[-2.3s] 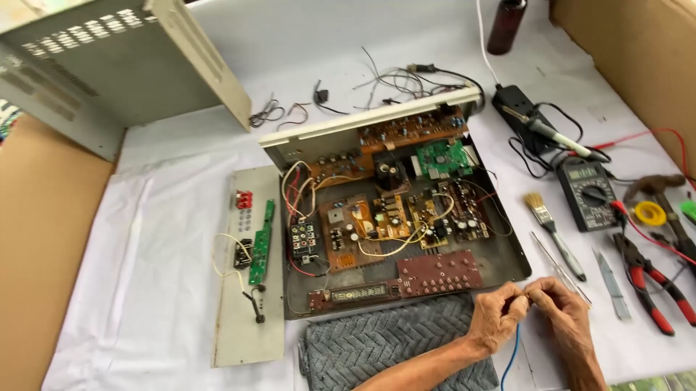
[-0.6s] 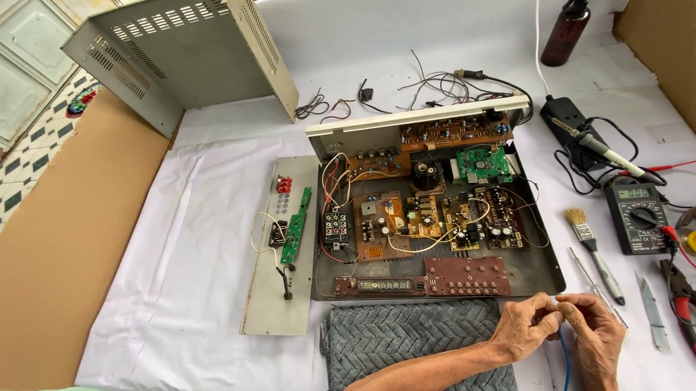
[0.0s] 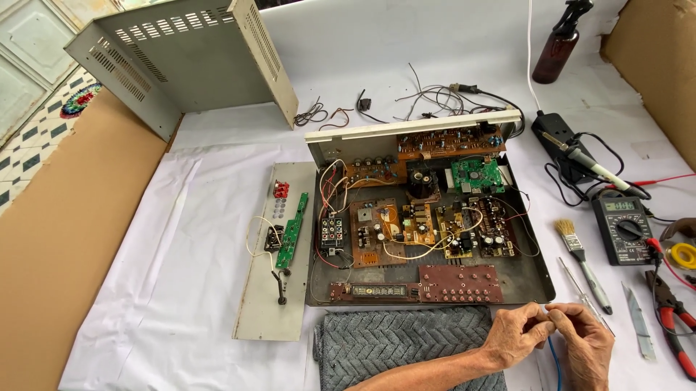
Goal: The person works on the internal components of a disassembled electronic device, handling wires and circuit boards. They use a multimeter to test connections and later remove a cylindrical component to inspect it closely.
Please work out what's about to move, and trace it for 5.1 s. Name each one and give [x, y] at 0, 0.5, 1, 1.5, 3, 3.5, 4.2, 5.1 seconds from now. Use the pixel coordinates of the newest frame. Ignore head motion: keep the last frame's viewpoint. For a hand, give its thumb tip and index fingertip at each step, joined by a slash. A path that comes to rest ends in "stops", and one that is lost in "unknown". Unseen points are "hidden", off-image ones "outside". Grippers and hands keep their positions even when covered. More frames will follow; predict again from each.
blue insulated wire: [557, 363] [555, 364] [556, 358] [557, 359] [559, 361] [561, 359] [558, 341] [556, 350]

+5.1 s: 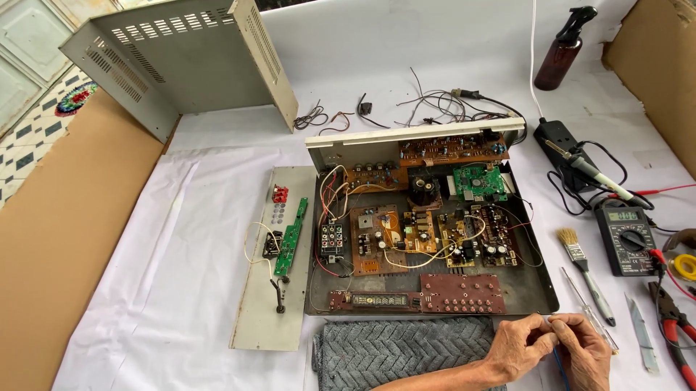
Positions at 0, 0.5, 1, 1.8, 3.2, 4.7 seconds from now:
blue insulated wire: [561, 369] outside outside outside outside [572, 380]
left hand: [555, 335]/[551, 335] [559, 345]/[557, 352] [560, 346]/[558, 355] [563, 354]/[561, 353] [566, 353]/[567, 348] [563, 348]/[558, 356]
right hand: [557, 323]/[553, 322] [563, 332]/[560, 331] [566, 333]/[563, 332] [565, 332]/[566, 338] [569, 331]/[567, 330] [562, 327]/[559, 327]

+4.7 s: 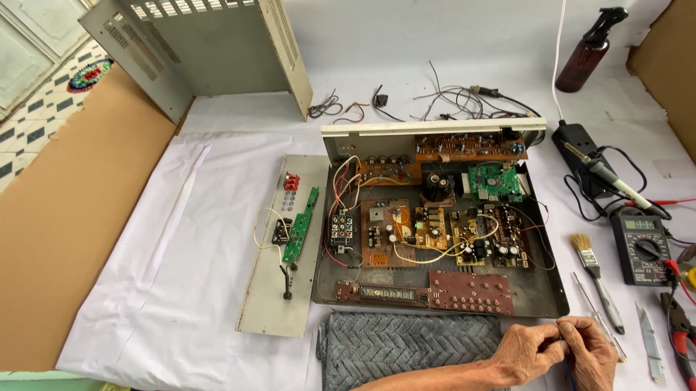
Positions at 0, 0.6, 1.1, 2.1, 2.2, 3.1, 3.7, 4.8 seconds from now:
blue insulated wire: [571, 376] [571, 377] [572, 376] outside outside outside [573, 390] outside

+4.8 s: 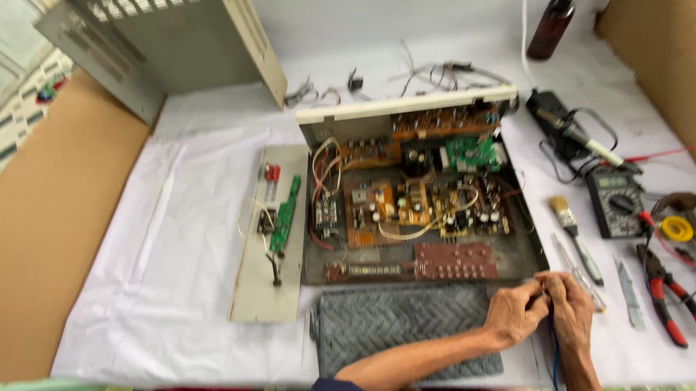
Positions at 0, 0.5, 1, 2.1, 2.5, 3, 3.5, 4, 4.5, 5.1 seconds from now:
blue insulated wire: [556, 358] [564, 360] [493, 305] [439, 295] [446, 292] [430, 288] [435, 260] [436, 239] [407, 246] [380, 266]
left hand: [544, 300]/[541, 303] [569, 288]/[559, 297] [475, 198]/[482, 204] [381, 201]/[400, 199] [402, 205]/[416, 200] [374, 190]/[383, 189] [322, 183]/[330, 177] [309, 187]/[319, 175] [328, 197]/[336, 180] [339, 223]/[349, 207]
right hand: [551, 277]/[537, 281] [566, 280]/[542, 289] [555, 303]/[542, 309] [472, 301]/[486, 270] [442, 287]/[431, 278] [420, 300]/[410, 297] [487, 284]/[483, 281] [578, 268]/[574, 262] [527, 231]/[506, 237] [473, 252]/[463, 255]

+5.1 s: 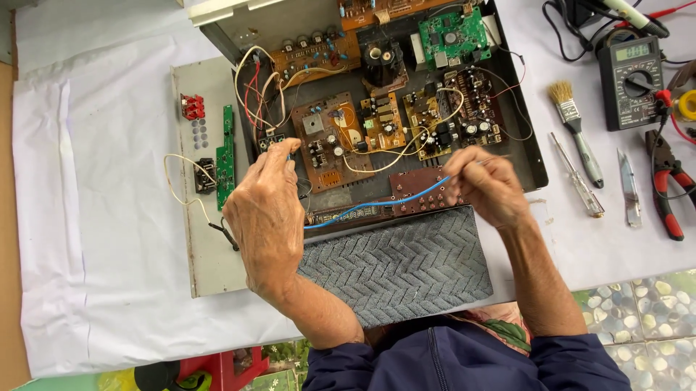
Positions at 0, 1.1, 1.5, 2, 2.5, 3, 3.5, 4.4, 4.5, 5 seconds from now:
blue insulated wire: [350, 211] [332, 216] [323, 230] [319, 231] [321, 230] [331, 222] [326, 229] stops
left hand: [286, 168]/[294, 144] [454, 195]/[450, 183] [426, 173]/[427, 175] [421, 166]/[420, 176] [423, 165]/[424, 176] [435, 167]/[438, 172] [462, 176]/[462, 177] [468, 159]/[466, 158] [467, 156]/[465, 156] [463, 158]/[459, 163]
right hand: [462, 170]/[451, 175] [449, 176]/[448, 173] [467, 174]/[457, 151] [483, 160]/[469, 153] [482, 158]/[472, 158] [472, 160]/[466, 161] [469, 162]/[460, 162] [588, 123]/[606, 123] [593, 122]/[601, 124] [475, 166]/[474, 155]

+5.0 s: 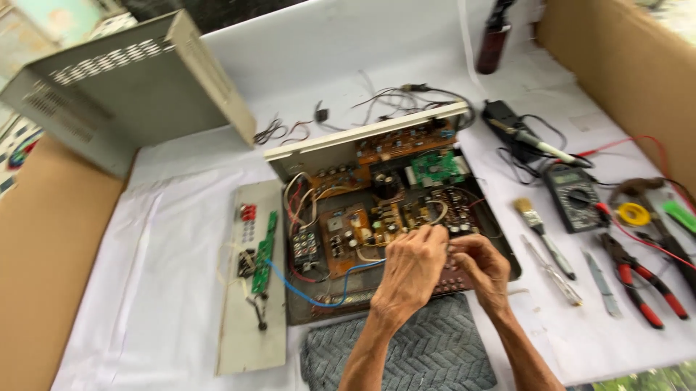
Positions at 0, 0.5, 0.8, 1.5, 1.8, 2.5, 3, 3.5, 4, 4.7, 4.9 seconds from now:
blue insulated wire: [340, 302] [345, 300] [346, 301] [346, 300] [346, 302] [350, 301] [353, 305] stops
left hand: [441, 245]/[439, 248] [445, 249]/[445, 251] [445, 250]/[445, 255] [448, 252]/[450, 251] [444, 259]/[452, 252] [445, 263]/[455, 254] [459, 258]/[462, 251] [455, 255]/[458, 254] [459, 257]/[459, 257] [456, 261]/[460, 255] [459, 257]/[461, 250]
right hand: [456, 255]/[454, 246] [458, 254]/[450, 248] [461, 252]/[453, 249] [460, 253]/[454, 249] [460, 250]/[456, 251] [465, 251]/[461, 251] [467, 249]/[461, 255] [470, 250]/[467, 247] [474, 251]/[469, 248] [477, 251]/[471, 251] [475, 251]/[474, 244]

